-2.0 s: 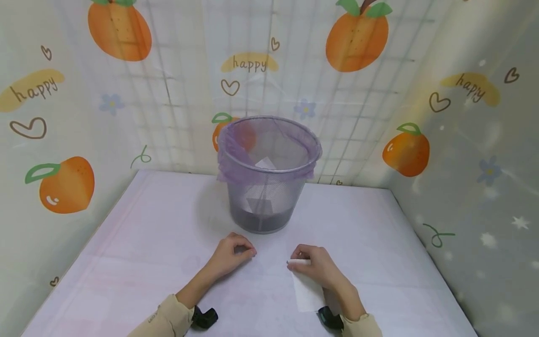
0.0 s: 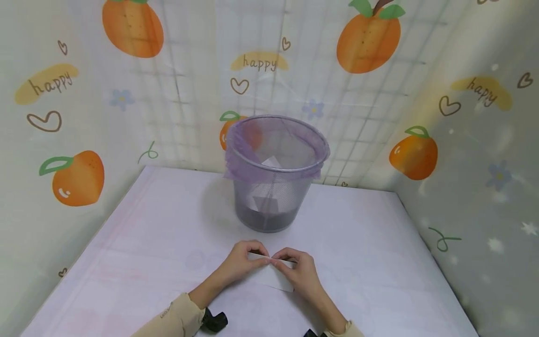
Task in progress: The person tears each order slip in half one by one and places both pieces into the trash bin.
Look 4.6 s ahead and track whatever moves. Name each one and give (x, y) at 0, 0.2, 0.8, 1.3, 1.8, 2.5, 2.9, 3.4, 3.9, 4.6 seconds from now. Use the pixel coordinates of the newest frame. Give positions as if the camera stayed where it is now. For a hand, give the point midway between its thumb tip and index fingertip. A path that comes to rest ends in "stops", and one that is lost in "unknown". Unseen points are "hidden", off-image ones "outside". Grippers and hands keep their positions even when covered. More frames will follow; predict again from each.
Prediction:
white paper order slip: (272, 273) (272, 274) (271, 276) (272, 268) (276, 248) (280, 228) (281, 218) (283, 202) (286, 189) (290, 181)
left hand: (287, 255) (286, 255) (286, 256) (288, 250) (293, 234) (299, 215) (299, 204) (303, 189) (306, 177) (311, 168)
right hand: (288, 256) (288, 256) (288, 258) (289, 252) (295, 236) (301, 219) (304, 209) (308, 195) (310, 181) (316, 172)

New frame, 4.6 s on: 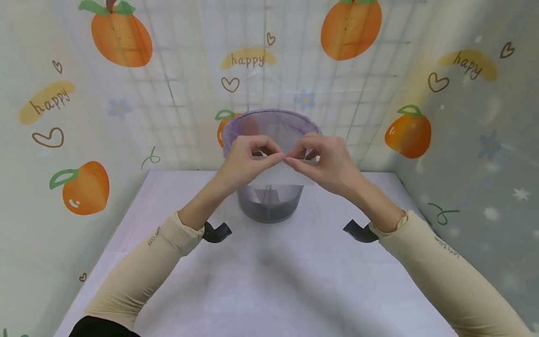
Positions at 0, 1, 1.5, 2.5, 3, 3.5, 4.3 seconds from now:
white paper order slip: (282, 172) (281, 140) (279, 133) (281, 140) (283, 144) (285, 142) (312, 121)
left hand: (300, 158) (300, 127) (296, 118) (298, 124) (298, 129) (297, 137) (295, 140)
right hand: (305, 162) (305, 130) (301, 120) (305, 127) (307, 128) (308, 124) (322, 105)

